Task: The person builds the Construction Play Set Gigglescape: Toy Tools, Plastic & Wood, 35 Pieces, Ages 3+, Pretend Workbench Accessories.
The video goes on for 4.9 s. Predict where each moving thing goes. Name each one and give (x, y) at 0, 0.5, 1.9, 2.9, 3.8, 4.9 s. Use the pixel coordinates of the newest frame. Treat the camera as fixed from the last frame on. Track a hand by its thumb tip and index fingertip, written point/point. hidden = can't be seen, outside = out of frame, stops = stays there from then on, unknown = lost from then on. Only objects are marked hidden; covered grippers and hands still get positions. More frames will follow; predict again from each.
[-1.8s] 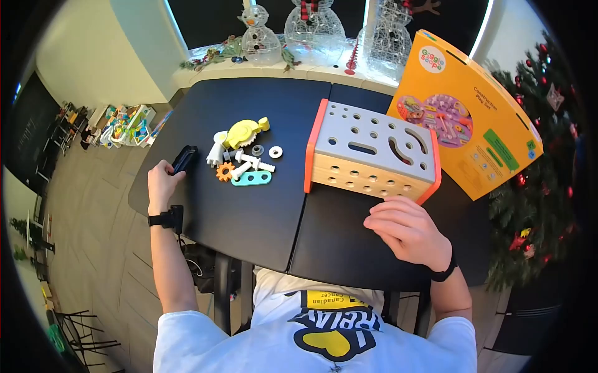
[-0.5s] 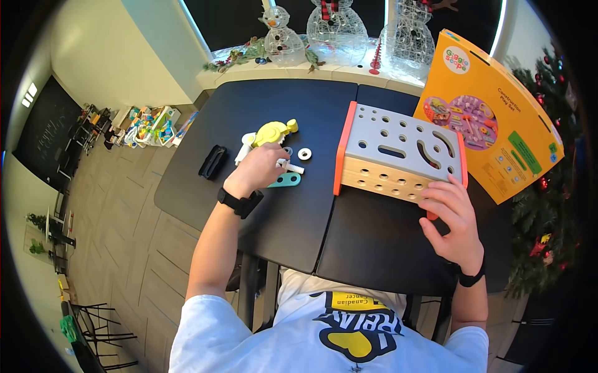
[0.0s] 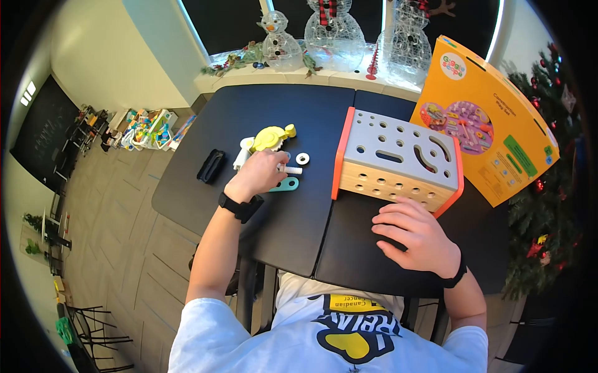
wooden toy workbench with orange ends: (397, 159) (397, 159) (398, 173) (403, 184) (398, 188) (397, 190)
white plastic toy bolt: (291, 170) (296, 174) (457, 158) (484, 182) (473, 182) hidden
left hand: (283, 175)/(284, 163) (287, 184)/(287, 171) (438, 166)/(449, 149) (457, 178)/(464, 175) (453, 178)/(461, 179) (453, 179)/(453, 174)
right hand: (383, 243)/(378, 231) (369, 255)/(366, 243) (445, 188)/(451, 155) (443, 201)/(453, 167) (441, 206)/(450, 173) (439, 204)/(449, 174)

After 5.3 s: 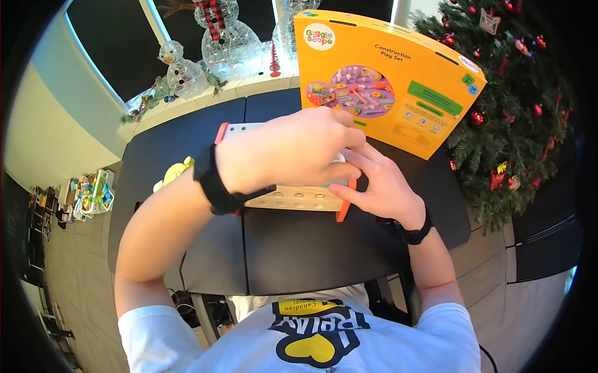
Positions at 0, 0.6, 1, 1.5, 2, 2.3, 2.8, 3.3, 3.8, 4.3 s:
wooden toy workbench with orange ends: (290, 189) (286, 165) (280, 165) stops
left hand: (346, 167)/(344, 151) (316, 177)/(338, 171) (336, 163)/(329, 150) (333, 164)/(339, 158) (329, 174)/(333, 170) (339, 167)/(332, 156) (319, 178)/(332, 172) (328, 170)/(322, 167) (336, 164)/(337, 156) (315, 181)/(331, 182)

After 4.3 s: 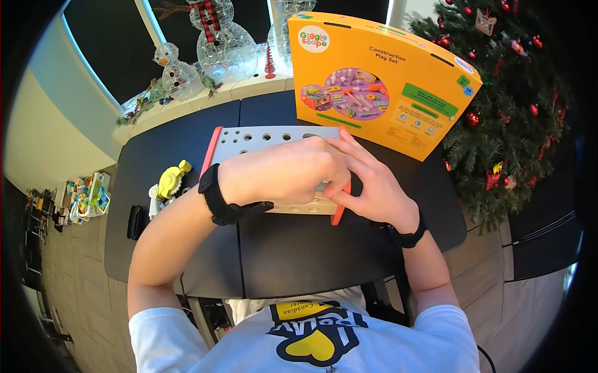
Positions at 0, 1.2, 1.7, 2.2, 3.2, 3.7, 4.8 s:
wooden toy workbench with orange ends: (275, 169) (274, 168) (274, 169) (274, 169) (268, 176) (269, 175) (263, 172)
white plastic toy bolt: hidden hidden (328, 175) (324, 180) (317, 188) (314, 188) (297, 193)
gray plastic toy bolt: hidden hidden hidden hidden hidden (160, 206) (250, 203)
left hand: (310, 185)/(326, 186) (328, 175)/(317, 168) (323, 174)/(330, 169) (329, 181)/(325, 173) (160, 207)/(155, 200) (161, 212)/(156, 203) (248, 215)/(241, 199)
right hand: (328, 193)/(329, 152) (328, 194)/(330, 151) (328, 194)/(330, 151) (328, 197)/(329, 150) (325, 230)/(328, 172) (326, 224)/(326, 169) (300, 233)/(312, 186)

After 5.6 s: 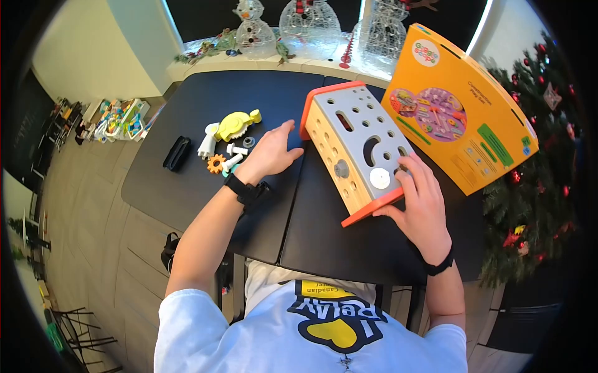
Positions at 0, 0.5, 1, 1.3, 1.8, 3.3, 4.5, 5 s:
wooden toy workbench with orange ends: (359, 147) (371, 142) (362, 161) (362, 172) (361, 176) (341, 167) (347, 170) (355, 171)
white plastic toy bolt: (379, 178) (423, 145) (407, 152) (409, 152) hidden (353, 141) (347, 141) (344, 143)
gray plastic toy bolt: (342, 169) (377, 129) (395, 131) (384, 145) hidden (340, 147) (335, 152) (332, 154)
gray plastic toy nut: (249, 142) (249, 142) hidden hidden hidden (284, 119) (371, 165) (349, 155)
left hand: (298, 150)/(292, 129) (307, 141)/(297, 109) (295, 108)/(291, 104) (287, 123)/(286, 116) (292, 143)/(286, 147) (282, 126)/(287, 111) (305, 175)/(296, 177) (314, 147)/(306, 152)
right hand: (379, 211)/(399, 178) (408, 185)/(427, 162) (445, 154)/(421, 146) (428, 160)/(413, 159) (435, 160)/(417, 156) (397, 141)/(404, 120) (367, 174)/(370, 165) (350, 152)/(350, 149)

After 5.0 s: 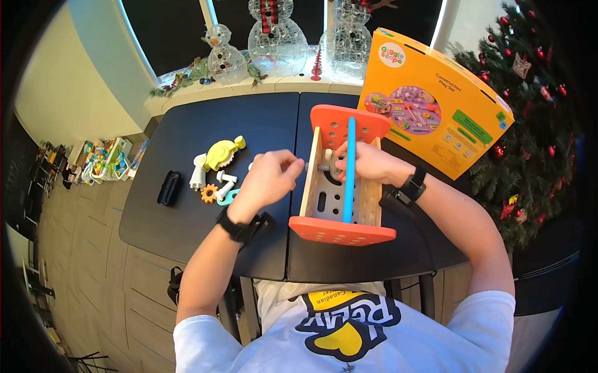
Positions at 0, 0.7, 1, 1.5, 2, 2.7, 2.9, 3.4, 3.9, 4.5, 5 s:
left hand: (301, 163)/(294, 169) (307, 160)/(308, 159) (310, 153)/(309, 164) (321, 158)/(310, 163) stops
right hand: (335, 162)/(335, 159) (326, 161)/(334, 164) (327, 162)/(330, 164) (330, 164)/(332, 170) (335, 167)/(335, 171) (334, 172)/(335, 169) (332, 166)/(335, 170) (333, 168)/(335, 175) (332, 167)/(336, 175) (329, 164)/(333, 173) (328, 164)/(331, 167)

